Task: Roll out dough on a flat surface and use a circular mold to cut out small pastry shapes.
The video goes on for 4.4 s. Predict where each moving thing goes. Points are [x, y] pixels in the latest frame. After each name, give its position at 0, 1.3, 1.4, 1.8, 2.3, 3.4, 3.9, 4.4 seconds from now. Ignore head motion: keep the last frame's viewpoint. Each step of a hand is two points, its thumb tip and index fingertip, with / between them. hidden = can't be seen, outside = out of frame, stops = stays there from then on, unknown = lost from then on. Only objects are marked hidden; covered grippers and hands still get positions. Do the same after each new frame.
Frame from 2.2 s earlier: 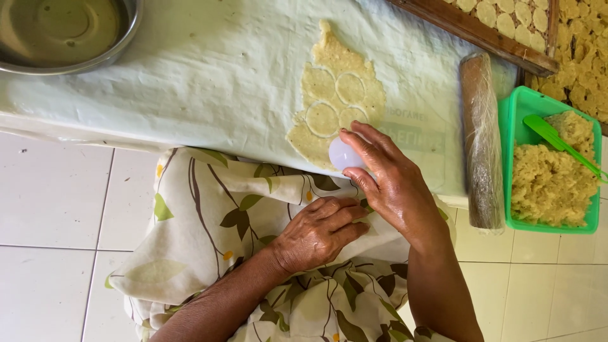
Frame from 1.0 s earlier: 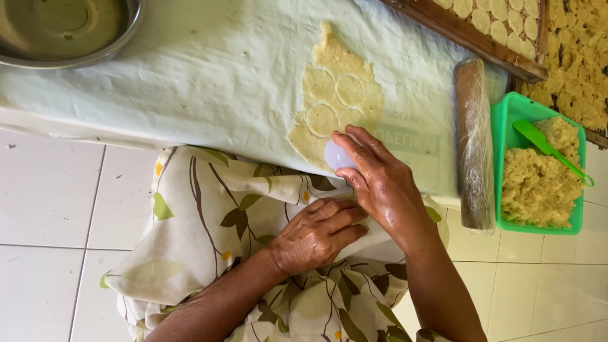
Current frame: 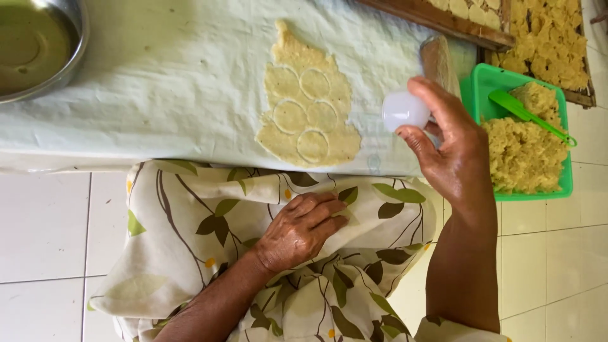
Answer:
translucent round plastic mold: [405, 112] [341, 141] [340, 145] [338, 141] [346, 146] [383, 94] [378, 88] [373, 87]
left hand: [334, 226]/[342, 217] [334, 227]/[341, 216] [333, 227]/[342, 216] [333, 230]/[341, 218] [335, 220]/[334, 217] [229, 85]/[252, 57] [220, 94]/[242, 61] [217, 92]/[237, 60]
right hand: [397, 130]/[411, 85] [344, 162]/[336, 126] [344, 162]/[335, 127] [343, 161]/[334, 125] [350, 155]/[346, 123] [370, 92]/[377, 55] [367, 93]/[371, 58] [362, 92]/[364, 58]

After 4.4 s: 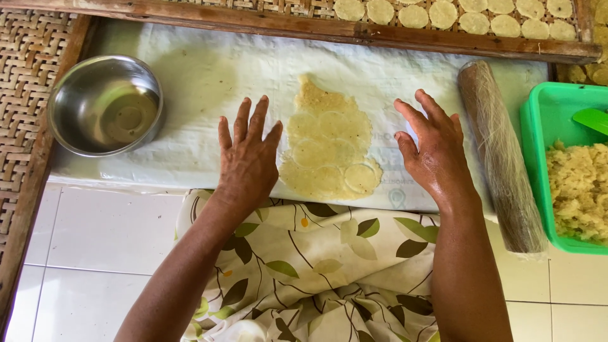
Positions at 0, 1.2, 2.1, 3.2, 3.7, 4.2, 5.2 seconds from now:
left hand: [259, 156]/[276, 127] [261, 168]/[276, 139] [250, 169]/[268, 137] [281, 174]/[271, 173] [271, 175]/[271, 175] [273, 183]/[274, 157] [290, 210]/[296, 196]
right hand: [400, 135]/[396, 103] [400, 144]/[396, 113] [403, 149]/[400, 118] stops

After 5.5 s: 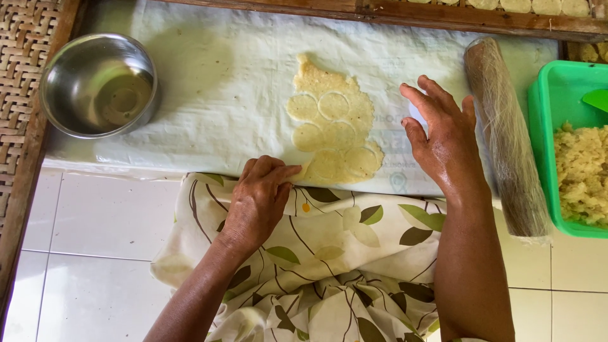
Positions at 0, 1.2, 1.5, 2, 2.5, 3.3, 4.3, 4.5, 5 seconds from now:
translucent round plastic mold: [417, 111] [428, 104] stops
crumpled dough scrap: [304, 172] [331, 182] [358, 186] [346, 180] [355, 175] [414, 78] [381, 43] stops
left hand: [285, 186]/[299, 170] [315, 190]/[328, 177] [333, 211]/[347, 188] [320, 213]/[331, 199] [318, 214]/[328, 200] [291, 176]/[316, 181] [130, 72]/[147, 101] [125, 59]/[129, 80] [195, 53]/[197, 57]
right hand: [406, 123]/[401, 89] [329, 212]/[328, 179] [363, 196]/[361, 183] [346, 188]/[340, 177] [352, 185]/[350, 181] [433, 88]/[428, 72] [406, 45]/[398, 48] [410, 34]/[403, 38] [399, 53]/[408, 46]

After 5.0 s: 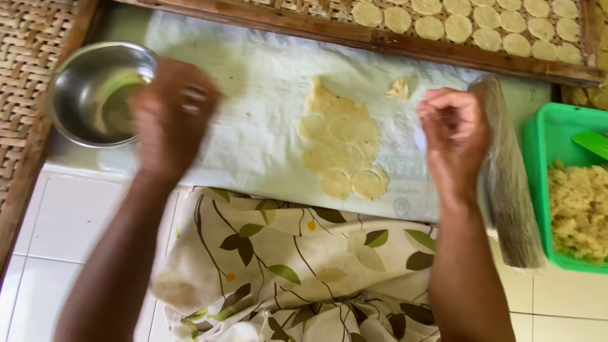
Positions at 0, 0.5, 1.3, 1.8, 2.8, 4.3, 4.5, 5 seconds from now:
flat ragged dough offcut: hidden [355, 153] [355, 153] [355, 153] [308, 117] [375, 154] stops
left hand: [209, 87]/[212, 92] [404, 135]/[376, 83] [438, 184]/[414, 113] [440, 211]/[472, 178] [305, 91]/[309, 74] [311, 105]/[315, 93] [313, 107]/[316, 95] [316, 110]/[318, 96]
right hand: [420, 109]/[431, 104] [432, 167]/[395, 123] [440, 159]/[410, 116] [469, 150]/[476, 98] [336, 125]/[332, 92] [418, 173]/[394, 156] [405, 163]/[399, 158] [397, 168]/[388, 160]

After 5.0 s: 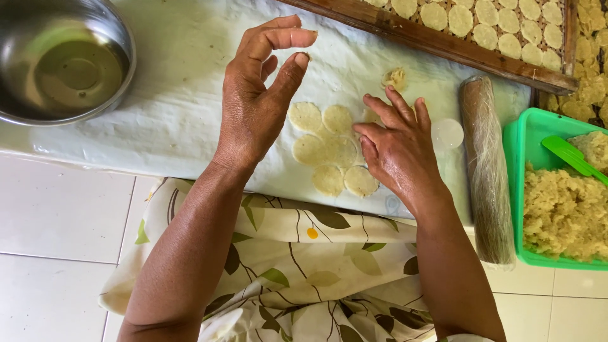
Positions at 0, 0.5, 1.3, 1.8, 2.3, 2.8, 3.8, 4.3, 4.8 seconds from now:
left hand: [308, 61]/[311, 46] [307, 62]/[311, 45] [311, 68]/[313, 46] [311, 73]/[313, 47] [309, 74]/[312, 48] [310, 73]/[311, 48] stops
right hand: [366, 142]/[358, 133] [376, 145]/[385, 146] [407, 150]/[380, 133] [380, 185]/[348, 175] [386, 179]/[358, 171] [367, 182]/[348, 175] [350, 178]/[348, 174] [381, 156]/[375, 144] [367, 163]/[367, 150]

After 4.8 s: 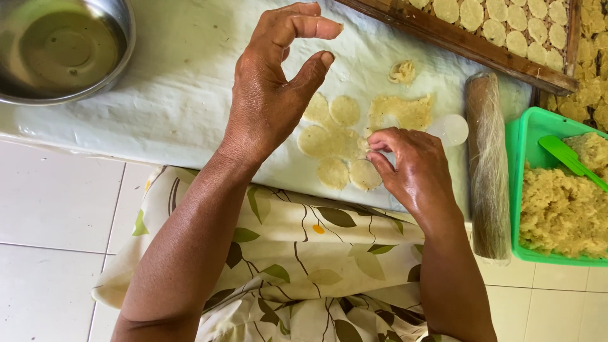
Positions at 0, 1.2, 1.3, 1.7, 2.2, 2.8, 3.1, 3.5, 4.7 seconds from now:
small dough trimming: [366, 145] [367, 152] [365, 153] [371, 157] [418, 137] [400, 143] [400, 143] hidden hidden
left hand: [329, 62]/[332, 34] [327, 63]/[330, 32] [327, 62]/[330, 32] [327, 64]/[328, 34] [327, 62]/[329, 33] [324, 57]/[325, 32] [303, 53]/[347, 45] [342, 77]/[363, 75] [332, 82]/[365, 65]
right hand: [371, 158]/[372, 144] [375, 155]/[378, 151] [373, 156]/[379, 154] [381, 163]/[373, 154] [426, 146]/[421, 128] [433, 154]/[412, 131] [415, 147]/[385, 121] [357, 149]/[336, 138] [368, 142]/[350, 131]

